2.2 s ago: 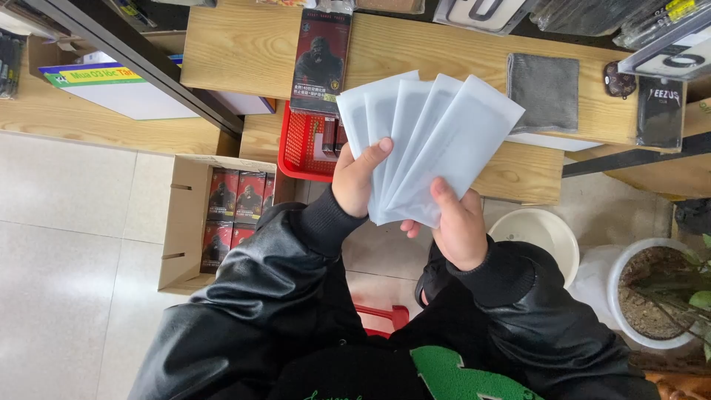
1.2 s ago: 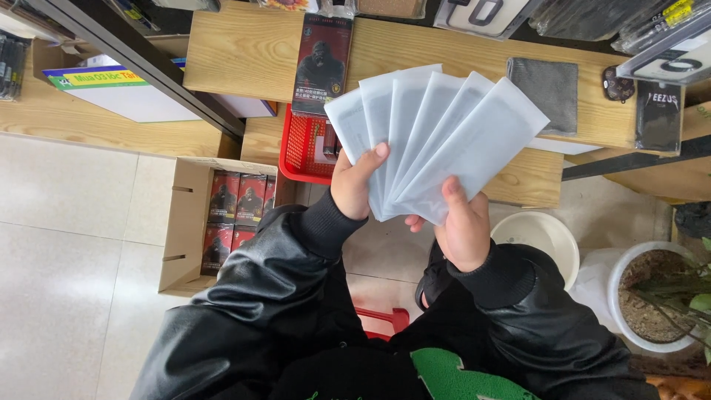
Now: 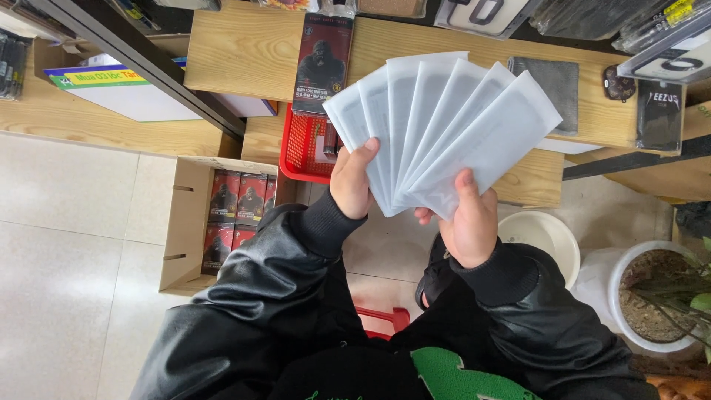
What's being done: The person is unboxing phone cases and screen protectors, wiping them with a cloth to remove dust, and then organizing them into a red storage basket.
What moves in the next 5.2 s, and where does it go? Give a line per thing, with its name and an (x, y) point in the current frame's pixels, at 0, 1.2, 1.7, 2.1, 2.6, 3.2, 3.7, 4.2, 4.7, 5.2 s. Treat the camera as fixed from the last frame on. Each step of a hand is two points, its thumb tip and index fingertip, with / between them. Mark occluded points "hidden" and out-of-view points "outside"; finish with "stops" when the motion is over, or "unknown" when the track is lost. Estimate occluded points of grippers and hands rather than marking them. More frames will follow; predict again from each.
stack of white screen protector sleeves: (439, 133) (447, 124) (455, 121) (483, 117) (409, 135) (440, 61) (430, 71) stops
left hand: (376, 134)/(382, 111) (380, 131)/(382, 102) (378, 128)/(386, 104) (346, 121)/(368, 96) (404, 144)/(377, 100) (421, 81)/(420, 28) (419, 79)/(414, 50) (429, 91)/(411, 40) (429, 100)/(412, 44) (428, 97)/(406, 38)
right hand: (467, 170)/(437, 172) (482, 161)/(450, 158) (486, 163)/(456, 158) (488, 165)/(464, 162) (410, 174)/(457, 125) (438, 88)/(450, 63) (433, 93)/(443, 69) (420, 90)/(456, 57) (423, 94)/(450, 61) (425, 91)/(446, 60)

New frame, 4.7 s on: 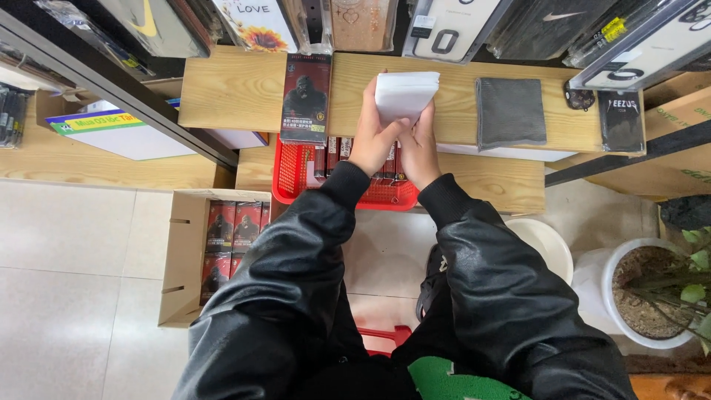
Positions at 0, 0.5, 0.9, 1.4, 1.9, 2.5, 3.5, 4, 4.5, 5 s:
stack of white screen protector sleeves: (404, 98) (401, 95) (404, 96) (389, 95) (377, 108) (468, 134) (481, 138) (498, 155) (474, 158) (452, 162)
red and black gorilla box: (306, 98) (306, 98) (306, 98) (306, 98) (306, 98) (316, 89) (387, 183) (403, 200) (400, 191) (400, 194)
left hand: (404, 122)/(383, 74) (402, 119)/(377, 69) (403, 117)/(373, 64) (399, 113)/(371, 76) (412, 121)/(366, 95) (333, 129)/(299, 84) (376, 176)/(373, 131) (390, 201)/(404, 155) (388, 189)/(399, 149) (393, 190)/(401, 157)
right hand: (397, 117)/(419, 86) (397, 114)/(415, 85) (402, 110)/(422, 80) (399, 120)/(406, 103) (383, 145)/(392, 143) (433, 159)/(434, 144) (456, 171)/(454, 121) (440, 177)/(461, 142) (432, 179)/(441, 164) (416, 183)/(425, 167)

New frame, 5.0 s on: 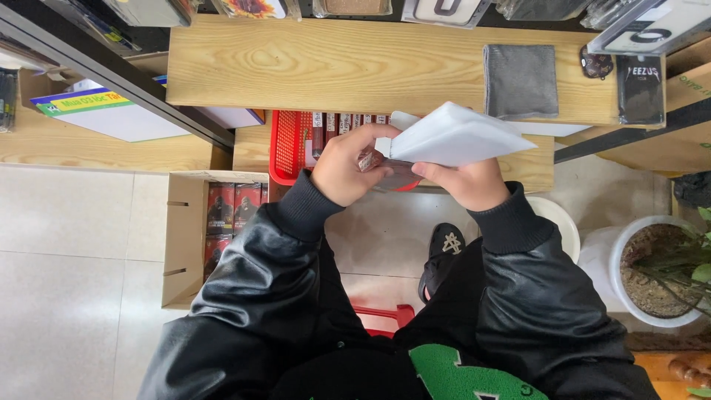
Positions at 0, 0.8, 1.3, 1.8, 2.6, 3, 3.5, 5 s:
stack of white screen protector sleeves: (453, 138) (415, 143) (412, 146) (412, 137) hidden hidden hidden hidden
red and black gorilla box: (398, 173) (406, 166) (407, 168) (405, 164) (402, 192) (402, 201) (397, 198) (376, 152)
left hand: (391, 170)/(398, 133) (391, 167)/(394, 126) (391, 166)/(396, 121) (394, 163)/(387, 108) (390, 146)/(381, 113) (394, 149)/(408, 135) (385, 138)/(402, 141) (394, 159)/(356, 86)
right hand: (414, 162)/(424, 144) (431, 149)/(436, 128) (418, 157)/(423, 136) (412, 157)/(422, 129) (426, 144)/(448, 112) (443, 138)/(430, 137) (431, 136)/(418, 139) (536, 90)/(531, 111)

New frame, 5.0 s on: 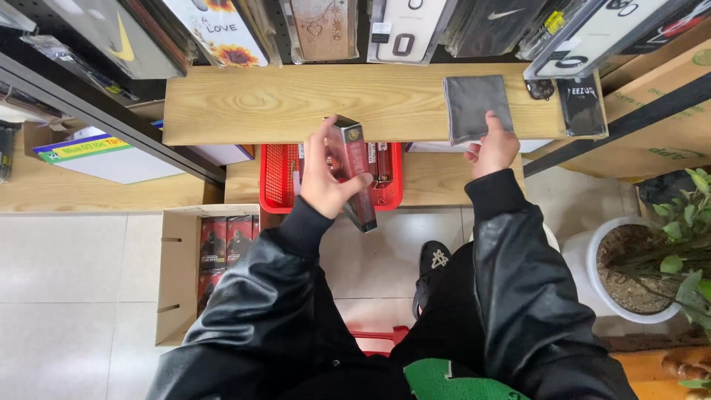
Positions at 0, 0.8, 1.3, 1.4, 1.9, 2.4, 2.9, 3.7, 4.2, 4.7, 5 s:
red and black gorilla box: (352, 172) (356, 191) (364, 209) (359, 208) (350, 231) (363, 197) (362, 210) (367, 200) (343, 186) (302, 168) (234, 185)
gray cleaning cloth: (478, 107) (440, 149) (384, 170) (380, 179) (374, 186) (418, 156) (403, 174) (412, 165) (464, 115) (476, 114) (470, 115)
left hand: (370, 178)/(331, 118) (377, 211)/(370, 153) (384, 231)/(375, 185) (389, 222)/(378, 176) (394, 221)/(386, 188) (385, 215)/(373, 176) (389, 228)/(377, 182) (387, 233)/(375, 171) (363, 182)/(341, 142) (319, 145)/(287, 117) (253, 168)/(210, 145)
right hand: (490, 112)/(489, 131) (425, 177)/(442, 165) (414, 206)/(384, 166) (411, 213)/(381, 175) (426, 233)/(382, 184) (432, 156)/(420, 143) (416, 192)/(391, 165) (430, 158)/(426, 157) (492, 111)/(484, 105) (521, 112)/(521, 111) (476, 119)/(480, 104)

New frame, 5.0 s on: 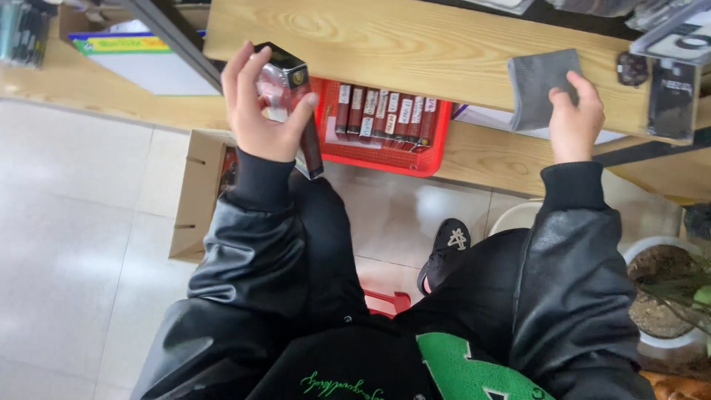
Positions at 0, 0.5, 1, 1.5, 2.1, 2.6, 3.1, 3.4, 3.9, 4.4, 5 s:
red and black gorilla box: (291, 106) (187, 188) (230, 212) (235, 220) (241, 226) (241, 226) hidden hidden hidden hidden hidden
red and black gorilla box with handwritten label: (342, 109) (342, 109) (342, 109) (342, 109) (342, 109) (342, 109) (342, 109) (337, 113) (322, 119) (305, 133) (421, 149)
left hand: (309, 93)/(269, 54) (209, 180)/(177, 164) (262, 203)/(246, 189) (268, 209)/(252, 197) (277, 210)/(270, 204) (267, 210)/(252, 208) (339, 130)/(334, 116) (346, 128)/(335, 121) (311, 136)/(308, 140) (296, 173)/(294, 157) (437, 176)/(429, 112)

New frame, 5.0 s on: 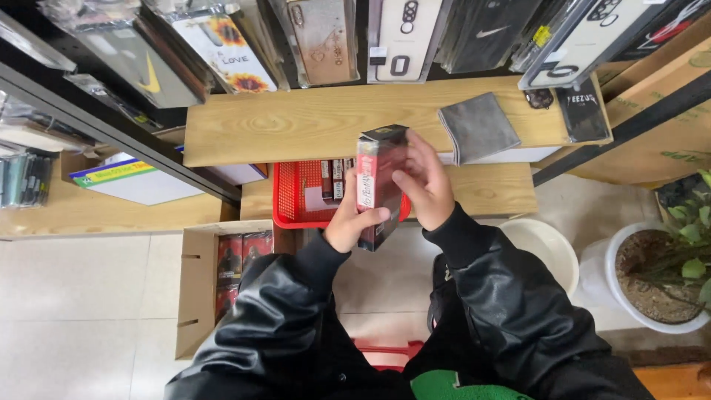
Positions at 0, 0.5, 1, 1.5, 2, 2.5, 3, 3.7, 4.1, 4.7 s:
gray cleaning cloth: (479, 127) (485, 124) (489, 141) (401, 194) (401, 208) (396, 207) (402, 193) (409, 190) (404, 181) (409, 187)
red and black gorilla box with handwritten label: (379, 187) (364, 175) (354, 183) (363, 202) (354, 200) (344, 191) (361, 203) (367, 209) (368, 203) (376, 211)
left hand: (393, 205)/(377, 156) (376, 197)/(353, 145) (371, 224)/(342, 159) (383, 231)/(375, 185) (372, 223)/(367, 179) (365, 210)/(352, 166) (379, 223)/(372, 179) (384, 229)/(381, 187) (385, 224)/(377, 180) (393, 232)/(383, 186)
right hand: (392, 170)/(410, 128) (499, 133)/(503, 151) (491, 135)/(508, 128) (405, 235)/(414, 201) (419, 232)/(397, 192) (411, 233)/(394, 196) (409, 221)/(399, 179) (421, 199)/(401, 173) (410, 199)/(396, 162) (418, 197)/(398, 171)

